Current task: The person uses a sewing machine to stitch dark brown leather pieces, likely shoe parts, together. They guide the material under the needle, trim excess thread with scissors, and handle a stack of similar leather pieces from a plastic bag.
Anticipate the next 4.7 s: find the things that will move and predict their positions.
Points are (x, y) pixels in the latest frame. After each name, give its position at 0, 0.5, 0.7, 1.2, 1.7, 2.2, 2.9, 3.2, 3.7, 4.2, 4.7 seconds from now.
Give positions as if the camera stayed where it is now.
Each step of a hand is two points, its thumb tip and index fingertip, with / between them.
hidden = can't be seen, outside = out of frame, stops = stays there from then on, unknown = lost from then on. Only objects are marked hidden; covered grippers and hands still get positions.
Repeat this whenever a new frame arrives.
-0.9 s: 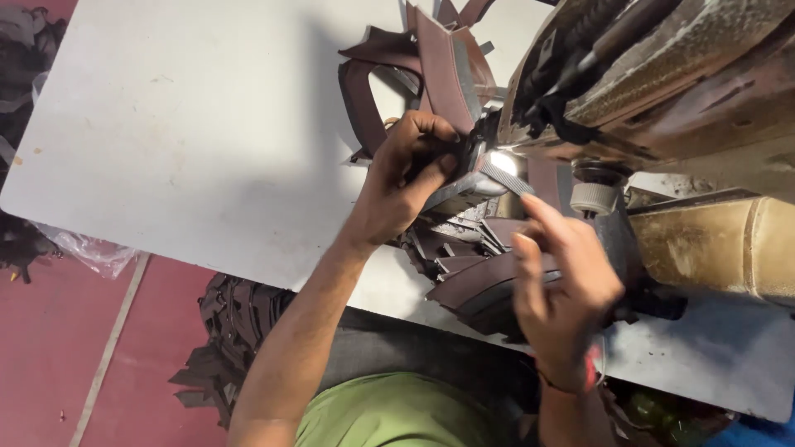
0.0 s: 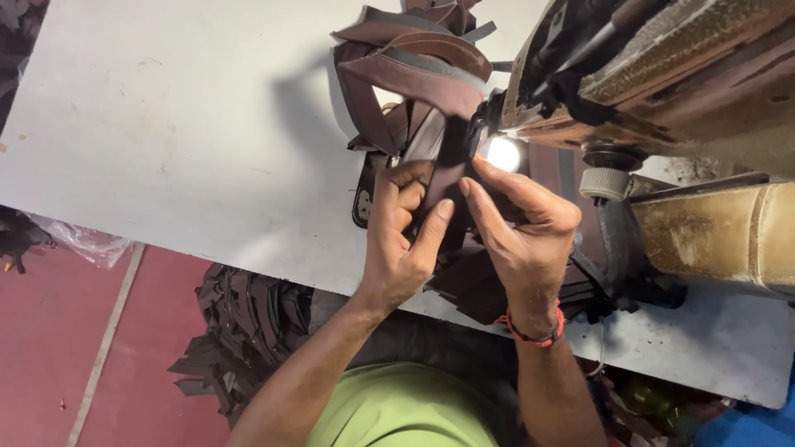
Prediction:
brown leather shoe piece with grey trim: (452, 127) (466, 115) (470, 106) (472, 87) (479, 66) stops
brown leather shoe piece with grey trim: hidden hidden hidden hidden (557, 233) (557, 233) (557, 233) (557, 233) (559, 234) (569, 234) (491, 252)
left hand: (447, 205)/(428, 163) (451, 207)/(433, 169) (451, 195)/(435, 159) (459, 157)/(452, 134) (490, 279)/(481, 266) outside (544, 270)/(548, 230) (544, 266)/(546, 222) (546, 256)/(535, 211) (552, 252)/(560, 213) (478, 263)/(485, 220)
right hand: (467, 185)/(479, 158) (472, 185)/(482, 160) (474, 182)/(483, 158) (478, 190)/(483, 165) (525, 265)/(528, 245) (558, 255)/(563, 236) (657, 260)/(664, 248) (617, 248)/(642, 229) (612, 248)/(641, 224) (616, 246)/(642, 221) (499, 255)/(501, 242)

